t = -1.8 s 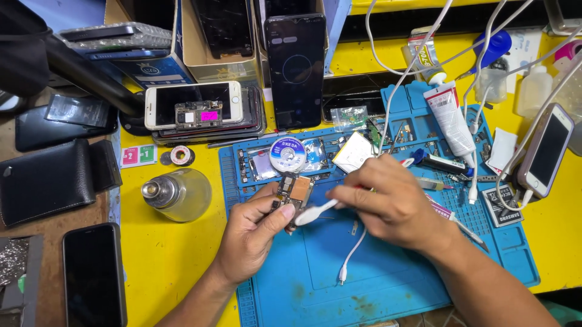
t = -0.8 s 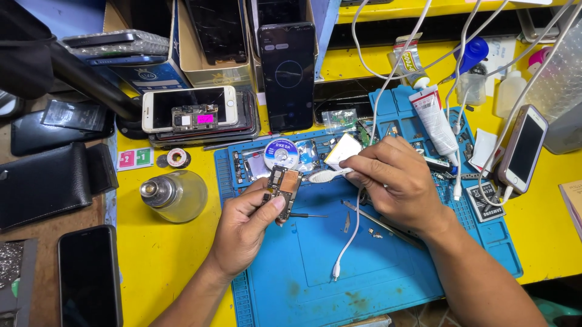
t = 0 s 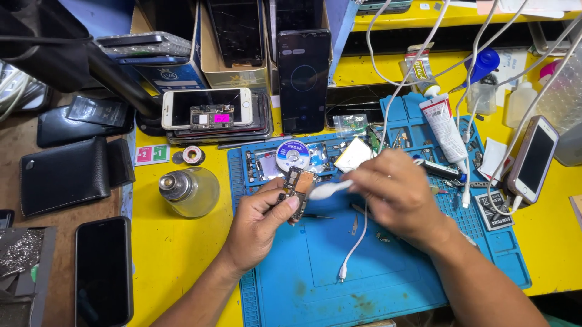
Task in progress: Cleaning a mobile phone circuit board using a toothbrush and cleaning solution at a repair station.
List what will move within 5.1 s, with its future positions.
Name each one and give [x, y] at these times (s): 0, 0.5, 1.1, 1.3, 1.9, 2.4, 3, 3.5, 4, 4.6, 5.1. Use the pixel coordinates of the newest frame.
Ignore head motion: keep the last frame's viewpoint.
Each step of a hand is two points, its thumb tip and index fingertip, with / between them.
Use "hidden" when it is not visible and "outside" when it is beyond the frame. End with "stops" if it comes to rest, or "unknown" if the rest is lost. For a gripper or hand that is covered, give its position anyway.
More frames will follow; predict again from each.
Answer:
phone circuit board with copper shield: [296, 191] [294, 196] [268, 193] [274, 192] [299, 195] [303, 198] [304, 197] [293, 190] [297, 192] stops
white toothbrush: [353, 182] [342, 191] [340, 188] [348, 180] [370, 161] [353, 184] [357, 171] [357, 174] stops
left hand: [296, 199]/[297, 222] [294, 200]/[290, 226] [268, 204]/[272, 190] [276, 203]/[280, 182] [298, 202]/[297, 224] [302, 206]/[299, 226] [302, 205]/[297, 226] [295, 198]/[292, 221] stops
right hand: [351, 182]/[345, 179] [353, 188]/[340, 186] [345, 186]/[340, 182] [352, 177]/[347, 172] [370, 164]/[363, 160] [353, 178]/[346, 173] [356, 173]/[351, 164] stops

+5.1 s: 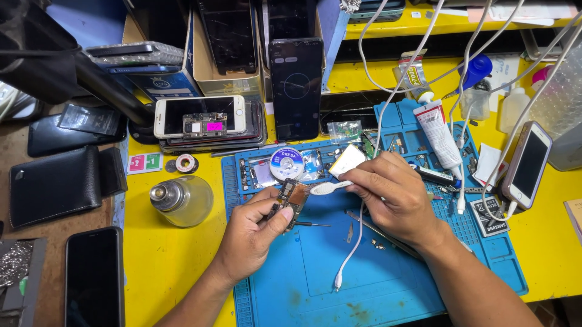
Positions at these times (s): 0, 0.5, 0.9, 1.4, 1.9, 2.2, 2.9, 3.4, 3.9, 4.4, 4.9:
white toothbrush: [352, 183] [358, 173] [346, 181] [356, 173] [354, 173] [331, 201] [342, 186] [348, 182] [333, 200] [335, 199] [345, 187]
left hand: [289, 210]/[285, 232] [292, 214]/[291, 228] [298, 220]/[295, 230] [297, 217]/[290, 232] [297, 218]/[295, 228] [302, 221]/[299, 231] [303, 223]/[291, 238] [303, 224]/[297, 235] [302, 226]/[302, 231] [303, 225]/[300, 233] [303, 225]/[297, 236]
right hand: [348, 183]/[342, 176] [359, 173]/[351, 168] [347, 183]/[335, 180] [357, 172]/[352, 168] [357, 173]/[350, 168] [346, 186]/[329, 190] [351, 181]/[336, 182] [355, 184]/[332, 187] [345, 185]/[328, 187] [346, 185]/[328, 188] [351, 182]/[336, 184]

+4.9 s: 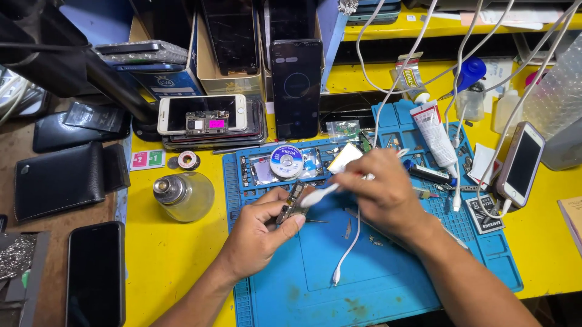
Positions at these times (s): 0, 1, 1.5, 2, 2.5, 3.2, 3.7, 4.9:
phone circuit board with copper shield: [295, 203] [290, 200] [292, 201] [293, 201] [284, 198] [291, 199] stops
white toothbrush: [343, 183] [342, 187] [339, 185] [340, 185] [372, 151] [327, 197] [338, 186] [359, 162]
left hand: [301, 220]/[296, 230] [296, 215]/[297, 221] [301, 219]/[293, 229] [300, 219]/[293, 230] [288, 210]/[285, 220] [296, 214]/[295, 219] [297, 215]/[298, 221] [295, 213]/[288, 226]
right hand: [348, 177]/[334, 180] [339, 185]/[334, 184] [342, 183]/[328, 184] [341, 181]/[330, 182] [375, 150]/[364, 149] [328, 191]/[323, 189] [341, 182]/[328, 184] [359, 160]/[354, 157]

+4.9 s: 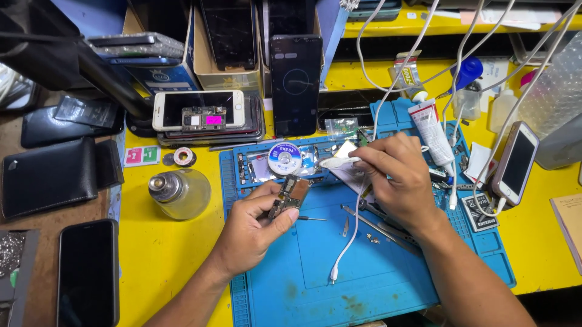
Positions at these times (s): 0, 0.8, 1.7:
phone circuit board with copper shield: [289, 197] [288, 195] [259, 181]
white toothbrush: [360, 159] [333, 190] [387, 140]
left hand: [294, 210]/[288, 224] [295, 210]/[297, 213] [263, 193]/[258, 158]
right hand: [359, 157]/[354, 154] [336, 183]/[327, 181] [384, 144]/[382, 136]

